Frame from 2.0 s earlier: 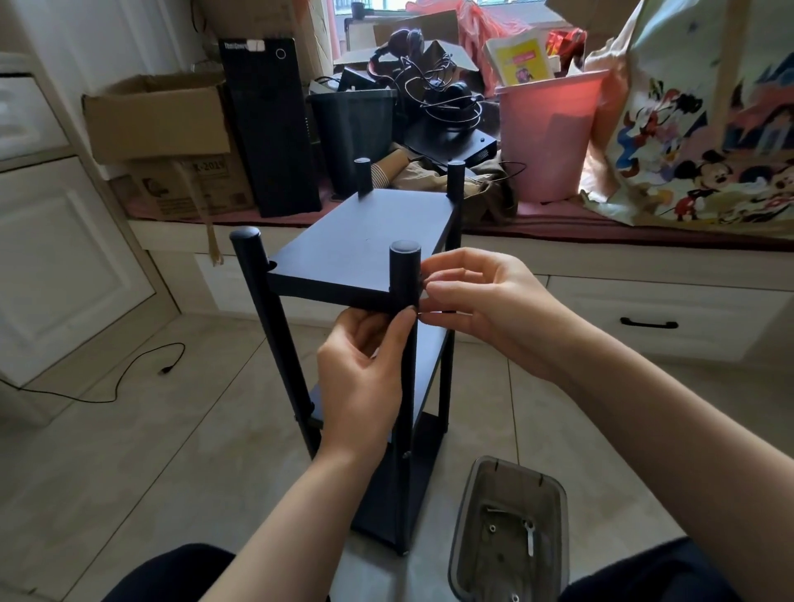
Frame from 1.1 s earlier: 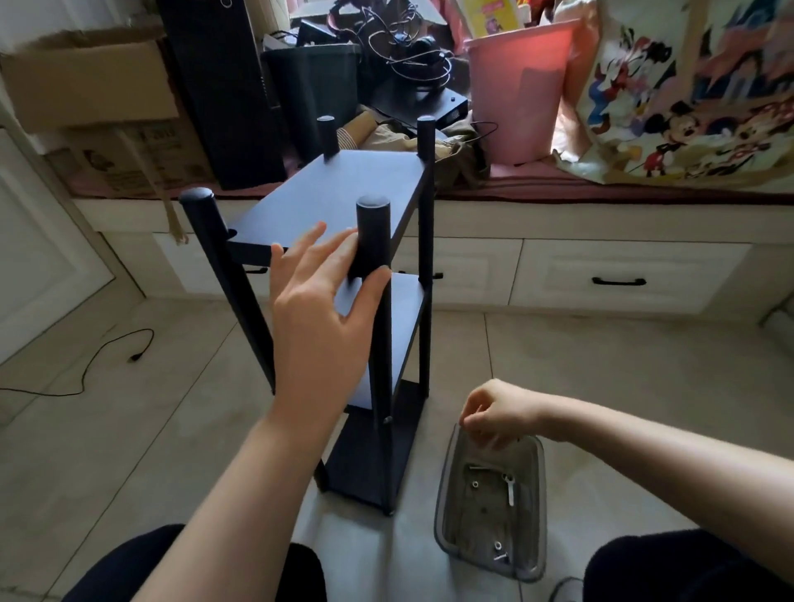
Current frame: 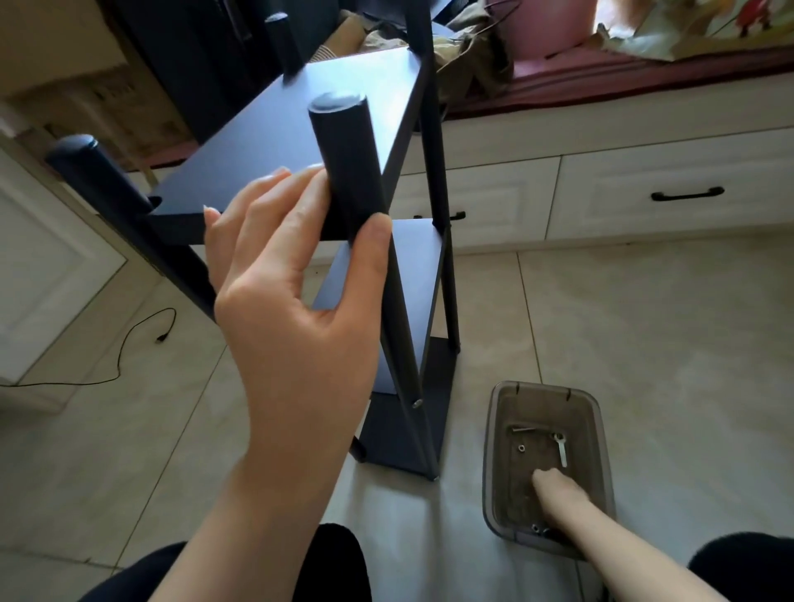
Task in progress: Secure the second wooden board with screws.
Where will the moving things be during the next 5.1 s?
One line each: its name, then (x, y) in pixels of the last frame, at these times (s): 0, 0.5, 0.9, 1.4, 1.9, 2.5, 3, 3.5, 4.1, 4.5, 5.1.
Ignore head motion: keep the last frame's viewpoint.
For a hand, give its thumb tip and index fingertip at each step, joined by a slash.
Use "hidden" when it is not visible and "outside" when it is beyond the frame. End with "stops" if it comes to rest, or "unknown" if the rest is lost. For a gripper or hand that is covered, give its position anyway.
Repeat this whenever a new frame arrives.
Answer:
black three-tier shelf rack: (360, 273) (380, 264) (373, 244) (316, 296) (195, 310) (221, 368) (259, 391) (258, 393) (253, 393) (267, 390) (265, 387)
small metal nut: hidden (552, 388) (512, 326) hidden hidden hidden hidden hidden hidden hidden (225, 473)
left hand: (366, 217)/(336, 173) (371, 220)/(346, 173) (405, 205)/(388, 164) (399, 198)/(365, 136) (72, 186)/(51, 131) (75, 428)/(65, 416) (158, 505)/(152, 499) (177, 518)/(167, 511) (179, 518)/(168, 509) (196, 525)/(181, 505) (195, 519)/(192, 491)
right hand: (554, 489)/(542, 481) (560, 403)/(555, 407) (511, 324)/(505, 337) (461, 339)/(445, 362) (344, 327)/(341, 352) (306, 331)/(320, 346) (298, 369)/(304, 370) (192, 460)/(205, 455) (184, 466)/(191, 462) (197, 474)/(204, 468) (223, 471)/(224, 474)

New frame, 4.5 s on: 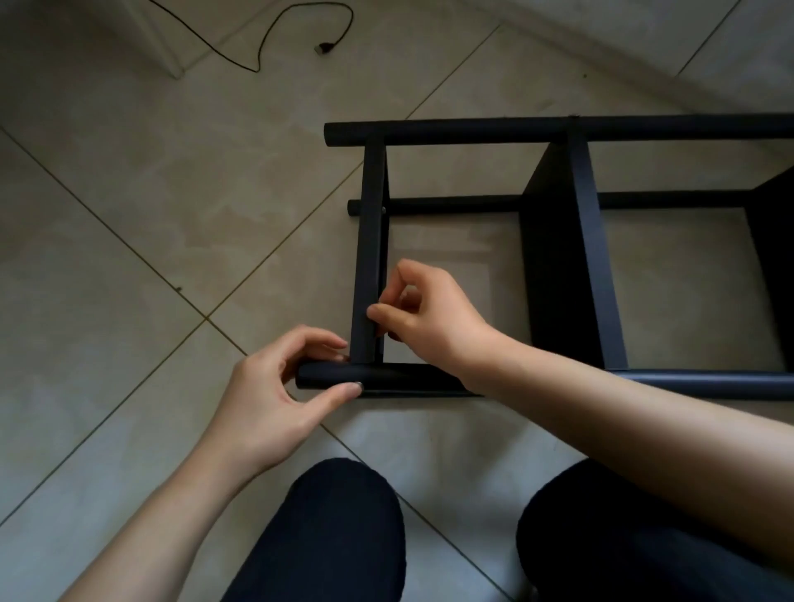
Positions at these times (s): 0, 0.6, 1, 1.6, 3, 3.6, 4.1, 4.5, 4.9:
black three-tier shelf rack: (568, 258) (565, 249) (558, 246) (556, 248) (552, 245) stops
small metal nut: hidden (402, 327) (400, 328) (382, 346) hidden hidden hidden hidden hidden
left hand: (356, 389)/(347, 349) (360, 382)/(363, 334) stops
right hand: (370, 307)/(389, 310) (402, 322)/(399, 327) (408, 331)/(390, 323) (373, 341)/(374, 344) (361, 353)/(368, 366) (363, 354)/(366, 367) stops

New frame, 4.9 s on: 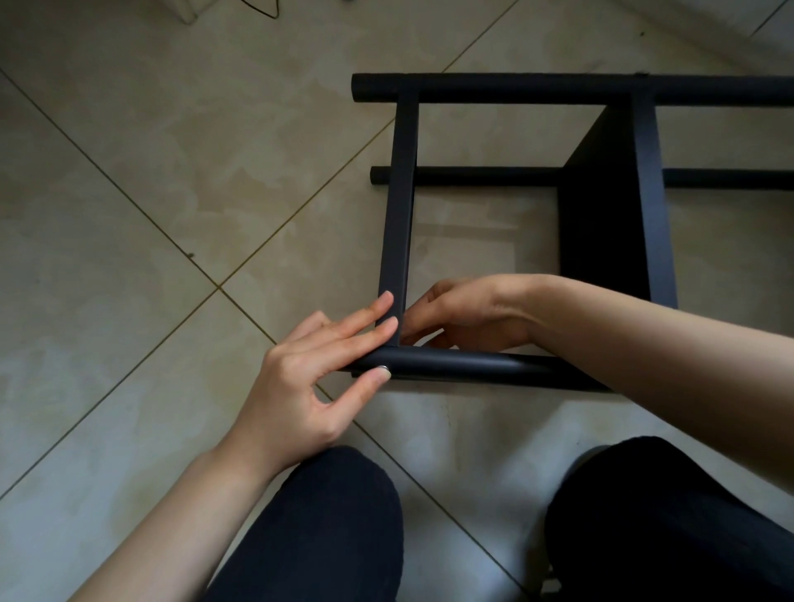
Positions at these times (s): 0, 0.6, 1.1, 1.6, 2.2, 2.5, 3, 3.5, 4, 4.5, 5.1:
black three-tier shelf rack: (614, 223) (614, 223) (614, 222) (612, 224) (612, 223) (612, 225) (610, 223) (613, 228) (621, 248) (623, 244) (659, 242)
left hand: (388, 365)/(391, 315) (387, 364)/(391, 314) (387, 364)/(390, 314) (387, 365)/(390, 315) (388, 364)/(390, 314) (387, 364)/(390, 314) (387, 365)/(391, 316) (386, 369)/(391, 318) (380, 371)/(358, 296) (382, 352)/(391, 317) (394, 333)/(406, 327)
right hand: (390, 336)/(388, 348) (387, 337)/(388, 349) (390, 337)/(389, 347) (394, 339)/(387, 347) (392, 338)/(388, 345) (393, 338)/(388, 345) (394, 338)/(385, 347) (402, 335)/(400, 348) (432, 368)/(406, 345) (431, 367)/(408, 342) (485, 357)/(456, 324)

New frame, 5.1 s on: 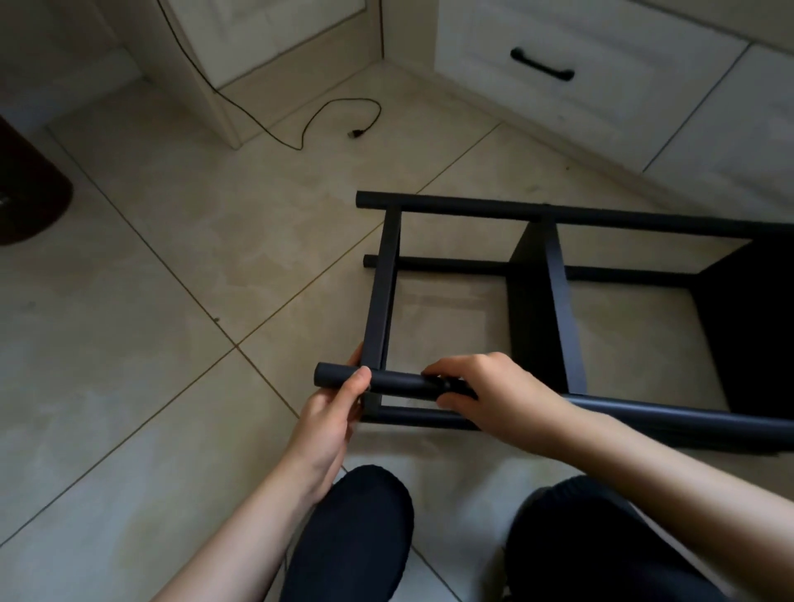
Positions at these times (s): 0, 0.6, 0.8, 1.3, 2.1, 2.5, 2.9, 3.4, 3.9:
black three-tier shelf rack: (546, 317) (658, 259) (731, 237) hidden hidden hidden hidden hidden hidden
left hand: (369, 372)/(381, 373) (435, 128)/(410, 98) outside unknown
right hand: (435, 394)/(416, 370) (524, 256)/(504, 232) (623, 157)/(589, 110) unknown

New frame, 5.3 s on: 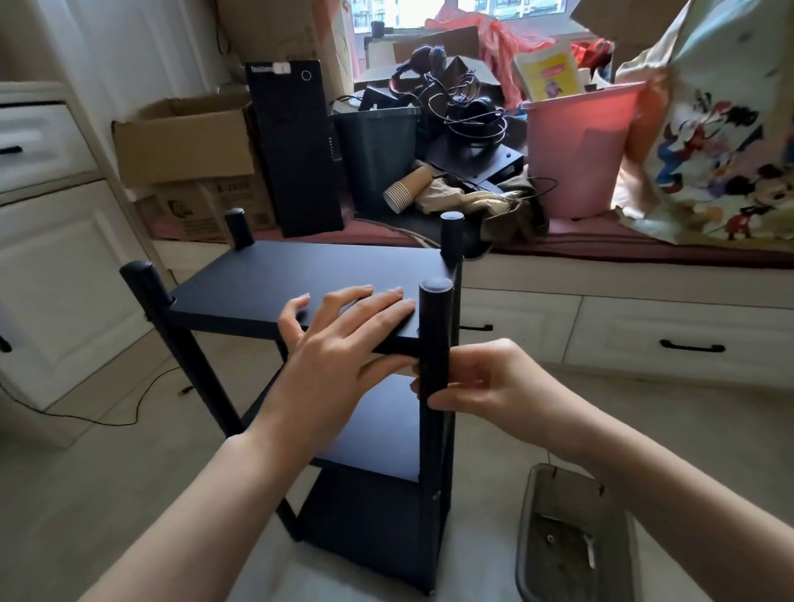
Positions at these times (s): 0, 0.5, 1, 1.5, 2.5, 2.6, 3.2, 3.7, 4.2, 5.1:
black three-tier shelf rack: (360, 420) (409, 415) (414, 423) (416, 429) (431, 429) (431, 429) (429, 422) (413, 431) (402, 439) (400, 432)
silver screw: hidden hidden (563, 526) (563, 526) hidden hidden hidden hidden (490, 493) (498, 377)
left hand: (407, 348)/(405, 303) (450, 357)/(443, 304) (482, 377)/(441, 305) (482, 377)/(442, 309) (447, 363)/(445, 361) (431, 356)/(431, 386) (431, 336)/(470, 356) (446, 346)/(466, 353) (452, 356)/(474, 357) (454, 349)/(478, 350)
right hand: (435, 401)/(418, 376) (467, 408)/(456, 378) (520, 454)/(516, 450) outside outside outside (529, 601)/outside (502, 586)/(501, 573) (511, 494)/(505, 489) (524, 401)/(515, 385)

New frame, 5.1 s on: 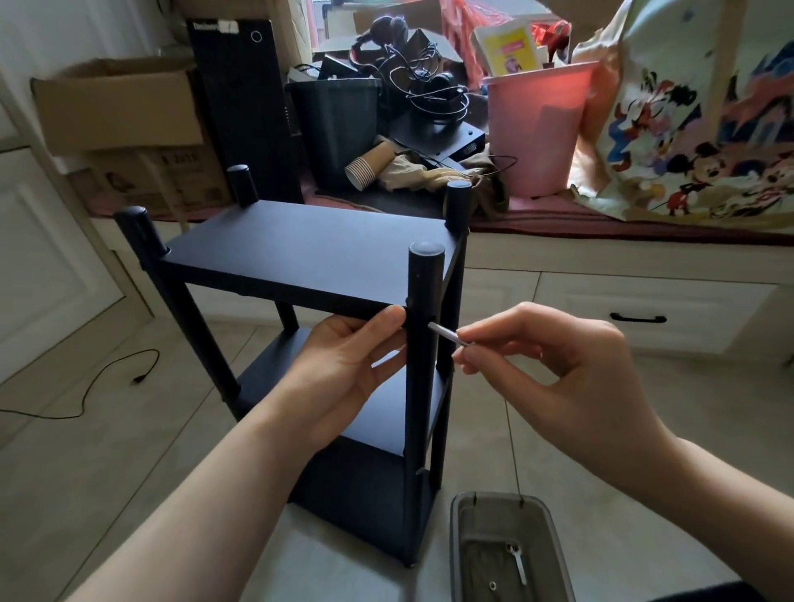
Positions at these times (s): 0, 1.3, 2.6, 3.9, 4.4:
silver screw: (447, 334) (437, 323) stops
right hand: (470, 353)/(461, 338) (444, 338)/(442, 325) (440, 333)/(443, 325) (434, 333)/(437, 326) (429, 326)/(446, 325)

